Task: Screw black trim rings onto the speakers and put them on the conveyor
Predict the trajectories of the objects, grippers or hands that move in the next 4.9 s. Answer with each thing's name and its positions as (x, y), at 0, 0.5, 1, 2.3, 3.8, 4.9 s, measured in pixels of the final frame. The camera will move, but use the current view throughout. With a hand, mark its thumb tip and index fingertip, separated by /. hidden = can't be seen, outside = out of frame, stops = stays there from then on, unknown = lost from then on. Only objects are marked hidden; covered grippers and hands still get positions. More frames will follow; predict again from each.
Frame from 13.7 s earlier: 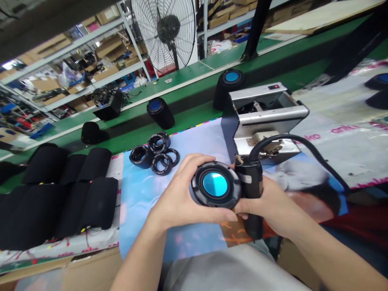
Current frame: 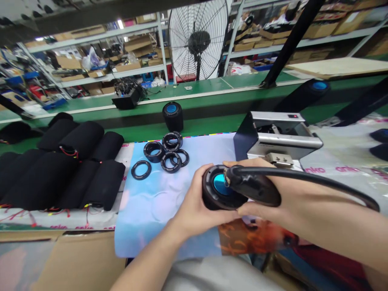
black electric screwdriver: hidden (260, 178) hidden outside hidden (277, 189)
black cylindrical speaker: (223, 188) (225, 191) (223, 186) (248, 181) (246, 180) (243, 180)
black trim ring: (223, 185) (225, 190) (223, 185) (248, 180) stops
left hand: (245, 219)/(216, 168) (260, 236)/(212, 158) (253, 212)/(219, 163) (273, 193)/(238, 157) (269, 198)/(242, 161) (278, 213)/(241, 160)

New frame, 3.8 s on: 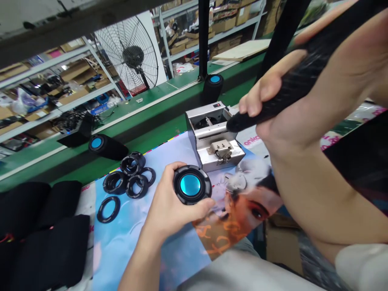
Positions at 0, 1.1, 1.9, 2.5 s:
black electric screwdriver: (306, 73) (221, 181) (221, 182) (223, 184)
left hand: (211, 198)/(186, 168) (221, 209)/(186, 167) (209, 208)/(190, 166) (214, 213)/(194, 168)

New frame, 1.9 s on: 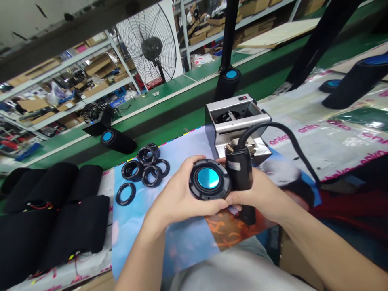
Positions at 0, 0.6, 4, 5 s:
black electric screwdriver: (241, 179) (243, 182) hidden (301, 89)
left hand: (228, 204)/(208, 160) (233, 210)/(213, 162) (230, 195)/(208, 158) (235, 199)/(199, 153)

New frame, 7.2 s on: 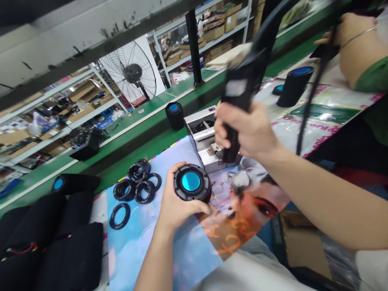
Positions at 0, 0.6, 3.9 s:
black electric screwdriver: (238, 105) (235, 100) (200, 175)
black cylindrical speaker: (192, 184) (193, 182) (107, 162)
black cylindrical speaker: (76, 184) (76, 184) (68, 251)
left hand: (218, 210)/(184, 164) (216, 203)/(184, 163) (116, 248)/(99, 199)
right hand: (209, 102)/(222, 117) (211, 106)/(221, 118) (174, 193)/(182, 184)

